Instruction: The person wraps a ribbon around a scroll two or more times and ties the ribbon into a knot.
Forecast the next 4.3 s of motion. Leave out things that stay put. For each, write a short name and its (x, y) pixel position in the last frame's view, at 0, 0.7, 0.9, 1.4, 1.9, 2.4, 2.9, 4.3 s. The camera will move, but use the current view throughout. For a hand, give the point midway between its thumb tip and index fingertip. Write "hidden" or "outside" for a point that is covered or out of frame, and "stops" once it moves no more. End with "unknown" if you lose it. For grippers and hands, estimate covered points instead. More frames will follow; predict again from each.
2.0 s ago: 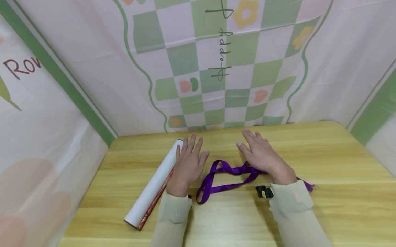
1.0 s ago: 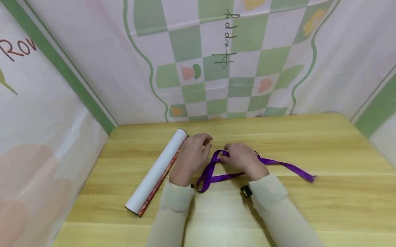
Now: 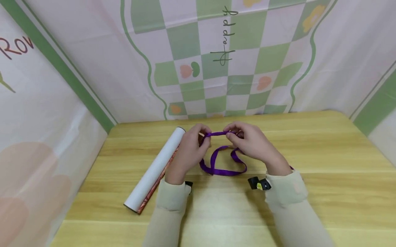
purple satin ribbon: (219, 143) (226, 140) (224, 143) (221, 141) (227, 146) (243, 152) (252, 145) (281, 137)
left hand: (220, 135) (216, 138) (219, 140) (223, 139) (221, 151) (223, 166) (222, 160) (211, 143)
right hand: (233, 134) (237, 138) (231, 145) (229, 142) (243, 143) (268, 145) (277, 137) (338, 133)

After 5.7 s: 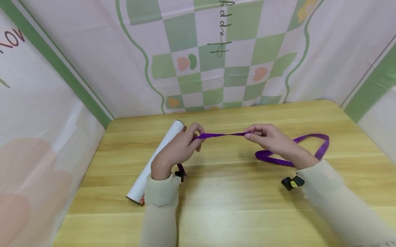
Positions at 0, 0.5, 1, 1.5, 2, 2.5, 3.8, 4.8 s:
purple satin ribbon: (243, 134) (251, 134) (263, 140) (265, 150) (260, 157) (260, 156) (261, 162) (262, 162)
white rolled scroll with red edge: (155, 160) (155, 160) (155, 160) (155, 160) (155, 160) (155, 160) (161, 155) (164, 145)
left hand: (212, 137) (204, 140) (193, 156) (192, 160) (215, 168) (212, 172) (166, 163) (159, 153)
right hand: (252, 136) (269, 136) (287, 136) (298, 149) (284, 161) (277, 156) (284, 160) (285, 160)

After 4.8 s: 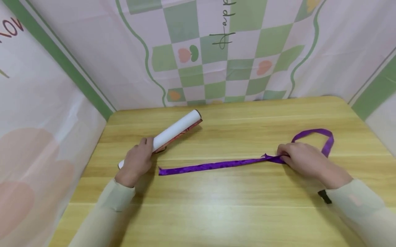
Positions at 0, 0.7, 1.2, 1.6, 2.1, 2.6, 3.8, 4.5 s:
purple satin ribbon: (264, 159) (265, 159) (266, 159) (266, 159) (265, 159) (261, 152) (260, 161) (252, 164)
white rolled scroll with red edge: (163, 139) (219, 157) (238, 170) stops
left hand: (159, 148) (210, 144) (239, 150) (245, 153) (239, 145) (209, 169) (177, 159) (146, 158)
right hand: (287, 158) (287, 158) (287, 159) (287, 158) (286, 159) (278, 157) (239, 195) (240, 196)

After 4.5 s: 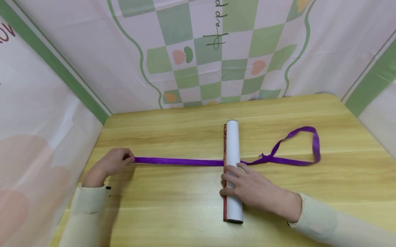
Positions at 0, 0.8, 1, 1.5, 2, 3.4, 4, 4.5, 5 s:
purple satin ribbon: (249, 163) (243, 163) (217, 162) (241, 163) (241, 163) (257, 148) (233, 147) (228, 148) (228, 150)
left hand: (143, 160) (142, 143) (148, 135) (200, 123) (229, 106) (266, 164) (207, 114) (181, 121) (165, 137)
right hand: (237, 195) (237, 191) (252, 173) (289, 169) (281, 180) (279, 152) (241, 197) (234, 200) (236, 210)

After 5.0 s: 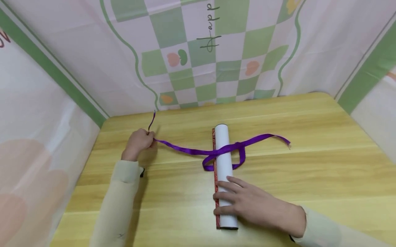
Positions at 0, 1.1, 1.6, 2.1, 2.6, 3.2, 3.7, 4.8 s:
left hand: (161, 138) (206, 144) (220, 150) (217, 150) (222, 148) (228, 149) (222, 148) (224, 150)
right hand: (232, 209) (230, 210) (258, 149) (254, 139) (256, 129) (242, 122) (236, 153) (240, 156)

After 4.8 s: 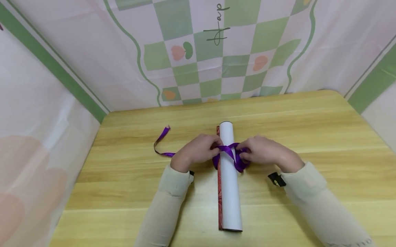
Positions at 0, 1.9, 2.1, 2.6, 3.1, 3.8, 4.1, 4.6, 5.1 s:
purple satin ribbon: (228, 150) (228, 146) (228, 147) (228, 150) (229, 149) (235, 157) (235, 158) (228, 158) (228, 158)
left hand: (229, 150) (221, 156) (222, 155) (223, 156) (223, 156) (213, 160) (198, 158) (225, 166) (223, 162)
right hand: (246, 156) (279, 123) (255, 141) (261, 149) (259, 157) (288, 152) (290, 154) (247, 152) (243, 155)

